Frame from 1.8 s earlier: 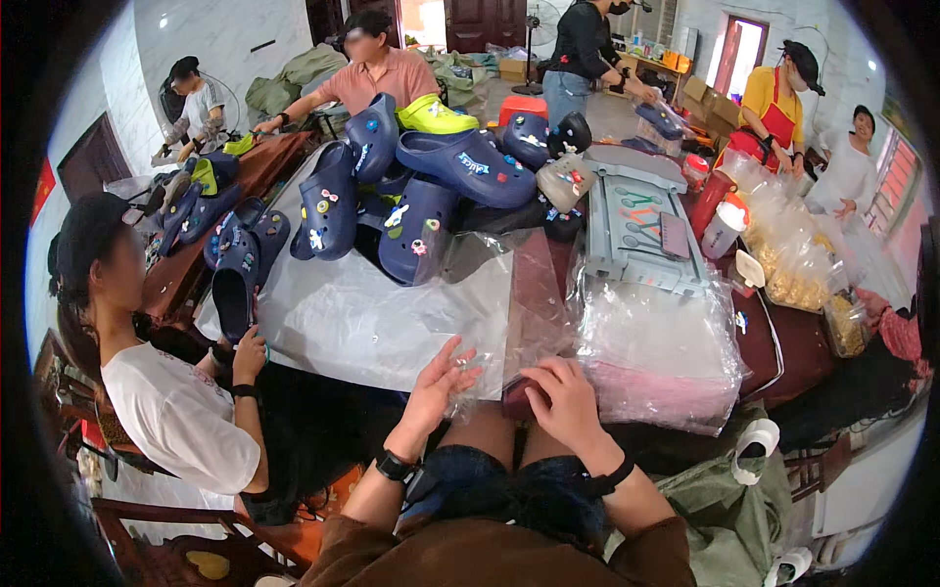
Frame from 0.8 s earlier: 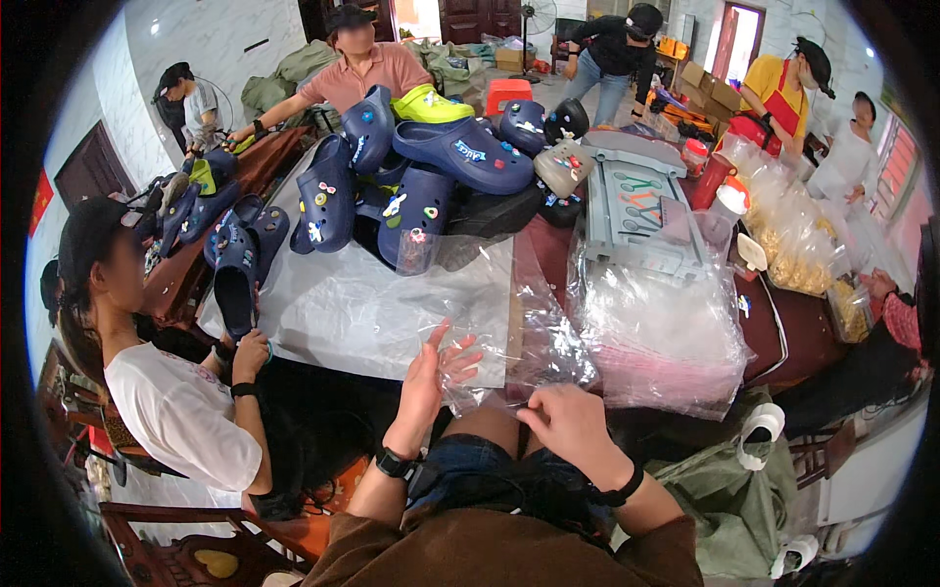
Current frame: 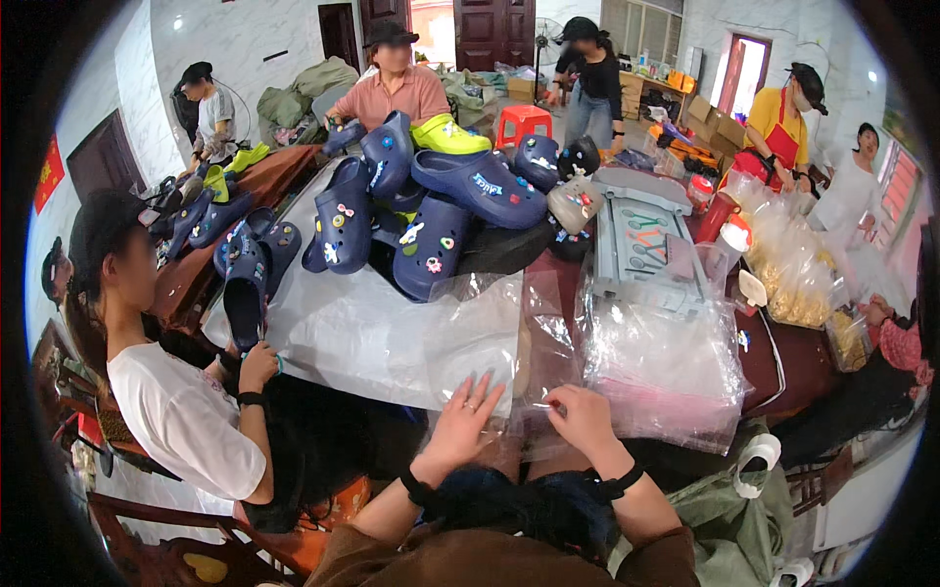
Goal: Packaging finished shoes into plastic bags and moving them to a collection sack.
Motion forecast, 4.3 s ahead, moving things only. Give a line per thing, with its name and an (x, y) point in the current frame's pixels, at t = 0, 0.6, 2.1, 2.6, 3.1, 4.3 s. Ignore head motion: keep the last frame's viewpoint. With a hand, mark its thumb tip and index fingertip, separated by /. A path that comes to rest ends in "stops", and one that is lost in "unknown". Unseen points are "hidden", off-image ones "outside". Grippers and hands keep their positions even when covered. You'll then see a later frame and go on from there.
clear plastic bag: (502, 360) (491, 344) (502, 330) (512, 328) stops
navy clog with lettering charm: (479, 188) (479, 188) (525, 376) (543, 371) (587, 448) (613, 477)
left hand: (498, 434)/(502, 388) (503, 432)/(512, 400) (504, 419)/(502, 404) (514, 411)/(510, 396) (516, 376)/(526, 357) (552, 384)/(561, 350)
right hand: (549, 408)/(551, 399) (493, 244)/(495, 225) (560, 421)/(558, 395) (564, 436)/(571, 416) (646, 503)/(638, 482) (656, 529)/(652, 508)

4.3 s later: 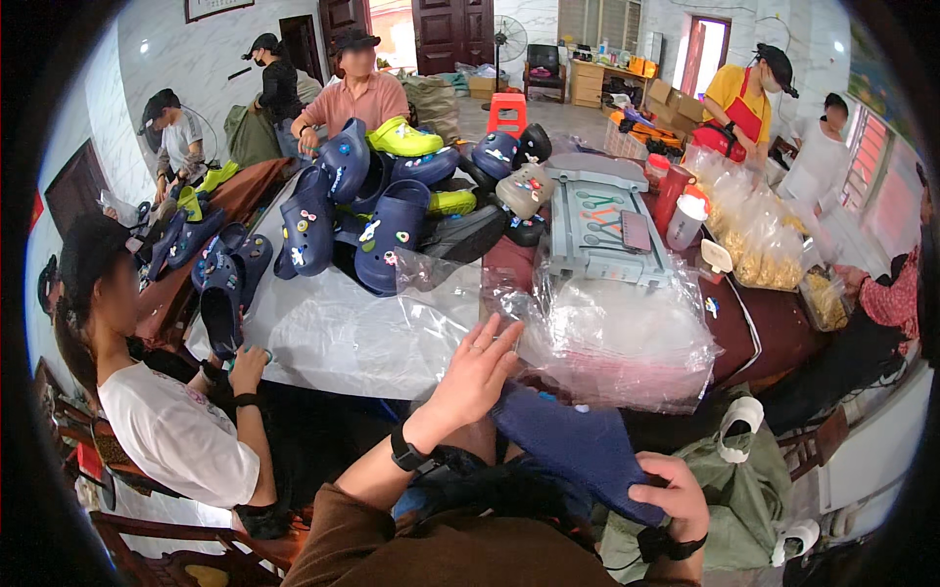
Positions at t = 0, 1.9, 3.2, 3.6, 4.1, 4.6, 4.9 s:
clear plastic bag: (463, 308) (488, 313) (482, 292) (490, 285) stops
navy clog with lettering charm: (576, 445) (499, 315) (495, 291) (488, 281) stops
navy clog with avocado and flower charms: (392, 236) (392, 236) (386, 237) (420, 230) (498, 427) (538, 415) (526, 387)
left hand: (508, 359)/(514, 325) (467, 393)/(451, 349) (389, 260)/(371, 270) (367, 291)/(373, 277) (417, 385)/(442, 350) (452, 360)/(429, 319) (452, 360)/(446, 327)
right hand: (630, 497)/(625, 476) (490, 387)/(512, 357) (514, 375)/(546, 342) (544, 412)/(554, 374) (602, 491)/(583, 412) (592, 486)/(599, 412) (548, 469)/(582, 389)

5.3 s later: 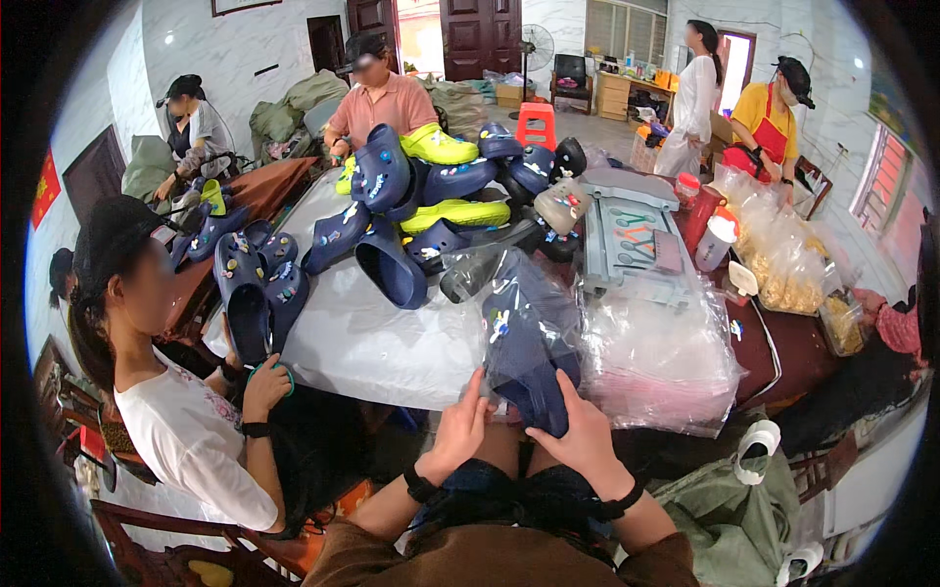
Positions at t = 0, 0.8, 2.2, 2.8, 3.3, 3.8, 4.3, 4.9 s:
clear plastic bag: (521, 323) (512, 332) (531, 329) (533, 323) (531, 319) (544, 337) (762, 501) outside
navy clog with lettering charm: (549, 323) (534, 327) (570, 329) (576, 320) (574, 316) (673, 343) (787, 491) outside
navy clog with avocado and flower charms: (521, 360) (495, 342) (510, 336) (513, 327) (516, 323) (541, 348) (754, 503) outside
left hand: (484, 401)/(479, 367) (520, 431)/(467, 369) (508, 423)/(481, 377) (515, 415)/(483, 369) (506, 419)/(487, 371) (431, 387)/(440, 377) (594, 484)/(614, 466) (608, 530)/(639, 503)
right hand: (532, 432)/(564, 371) (572, 391)/(589, 351) (535, 412)/(547, 373) (530, 401)/(552, 362) (502, 399)/(555, 347) (557, 421)/(595, 358) (787, 568)/(811, 514) outside

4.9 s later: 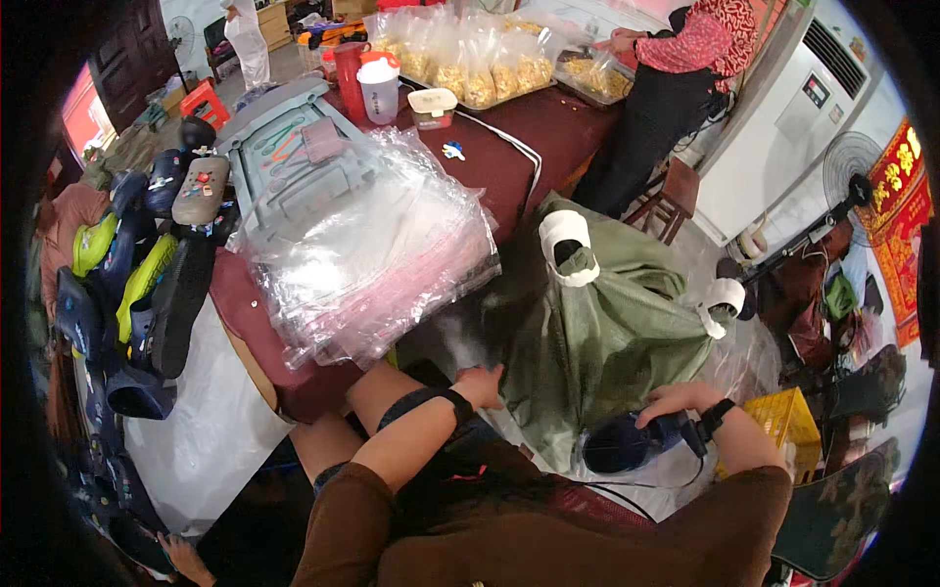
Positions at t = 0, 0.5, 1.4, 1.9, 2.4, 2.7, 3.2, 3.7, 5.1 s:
clear plastic bag: (634, 440) (630, 399) (567, 392) hidden hidden hidden hidden hidden hidden
navy clog with lettering charm: (637, 429) (635, 383) hidden hidden hidden hidden hidden hidden hidden
navy clog with avocado and flower charms: (629, 448) (630, 407) hidden hidden hidden hidden hidden hidden hidden
clear plastic bag: hidden hidden hidden hidden (317, 264) (353, 250) (332, 258) (162, 304) (110, 479)
left hand: (497, 415)/(502, 368) (550, 393)/(525, 368) (401, 435)/(403, 395) (323, 456)/(312, 419) (325, 449)/(306, 414) (343, 418)/(312, 368) (370, 368)/(345, 315) (240, 418)/(183, 380) (186, 500)/(161, 473)
right hand: (640, 422)/(646, 405) (670, 387)/(661, 366) (564, 402)/(574, 375) (576, 394)/(577, 360) (322, 273)/(282, 238) (302, 260)/(292, 241) (329, 280)/(337, 281) (290, 295)/(284, 295) (189, 369)/(162, 356)

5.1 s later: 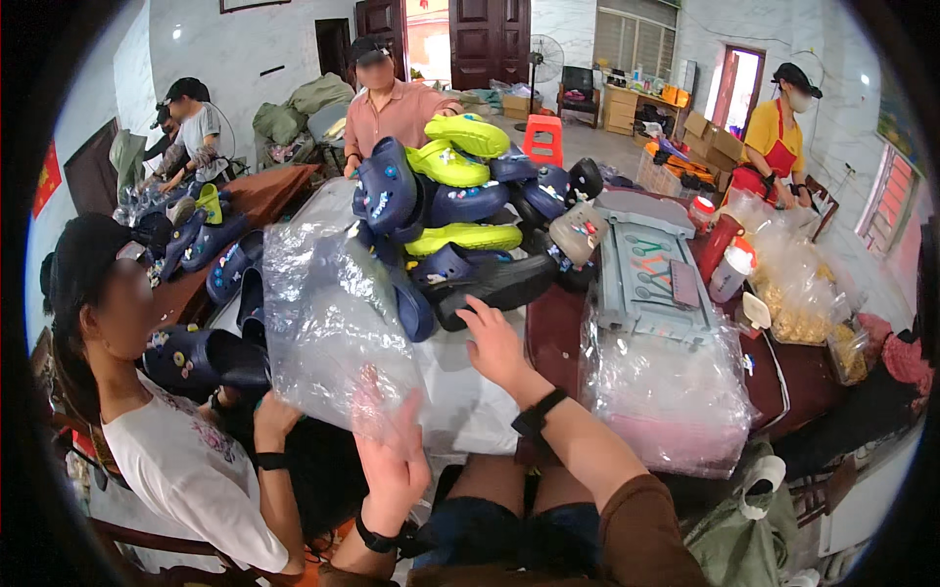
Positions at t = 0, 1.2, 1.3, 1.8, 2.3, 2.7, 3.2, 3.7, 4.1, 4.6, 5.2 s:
clear plastic bag: (338, 330) (483, 334) (470, 337) (473, 366) (493, 390) (490, 379) (498, 381) (540, 426) (530, 399) (523, 405) (547, 380)
black clog: (496, 289) (548, 358) (545, 354) (585, 386) (643, 424) (572, 487) (558, 441) (556, 396) (548, 393) (554, 389) (564, 360)
lime green clog: (467, 135) (467, 135) (467, 135) (467, 135) (467, 135) (467, 135) (467, 135) (467, 135) (467, 135) (467, 135) (506, 289)
left hand: (408, 429)/(414, 393) (483, 409)/(506, 394) (471, 416)/(493, 402) (471, 442)/(502, 424) (513, 452)/(513, 413) (492, 426)/(499, 408) (539, 436)/(556, 411) (547, 473)/(568, 449) (516, 485)/(472, 423) (449, 453)/(454, 414) (480, 325)/(437, 291)
right hand: (473, 340)/(465, 310) (535, 425)/(558, 395) (528, 431)/(552, 393) (591, 443)/(603, 433) (692, 505)/(693, 495) (651, 537)/(658, 522) (597, 498)/(599, 490) (544, 467)/(550, 452) (537, 454)/(550, 439) (550, 422)/(564, 413) (560, 408)/(581, 389)

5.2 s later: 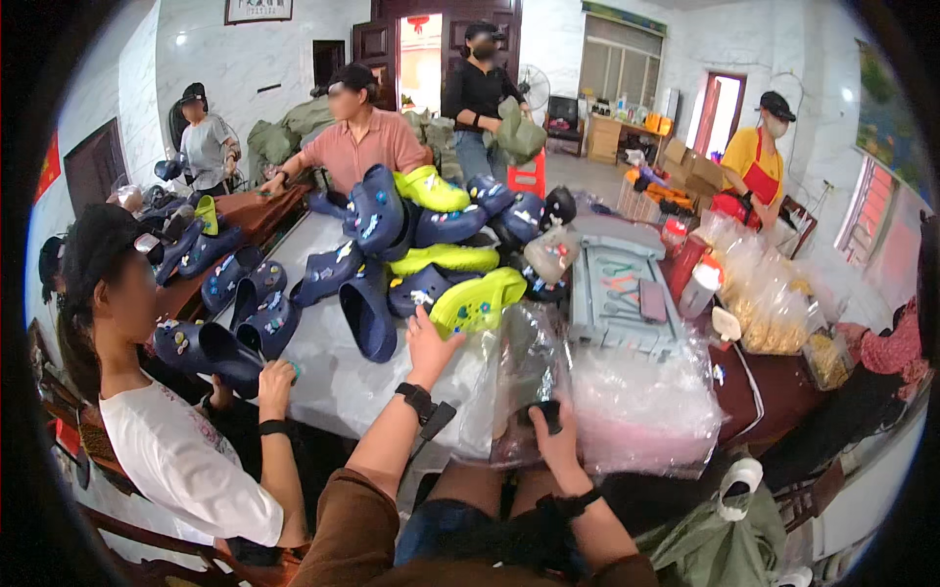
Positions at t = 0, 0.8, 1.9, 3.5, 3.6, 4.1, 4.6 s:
clear plastic bag: (514, 382) (526, 326) (512, 366) (494, 416) stops
lime green clog: (477, 301) (538, 392) (519, 433) (496, 398) (497, 397) (492, 396) (484, 391)
left hand: (457, 339)/(418, 306) (437, 389)/(428, 342) (471, 437)/(460, 404) (449, 473)/(441, 437) stops
right hand: (531, 413)/(550, 397) (605, 485)/(652, 415) (532, 484)/(567, 434) (519, 464)/(537, 413) (518, 464)/(536, 412) (512, 465)/(532, 412) (504, 457)/(523, 409)

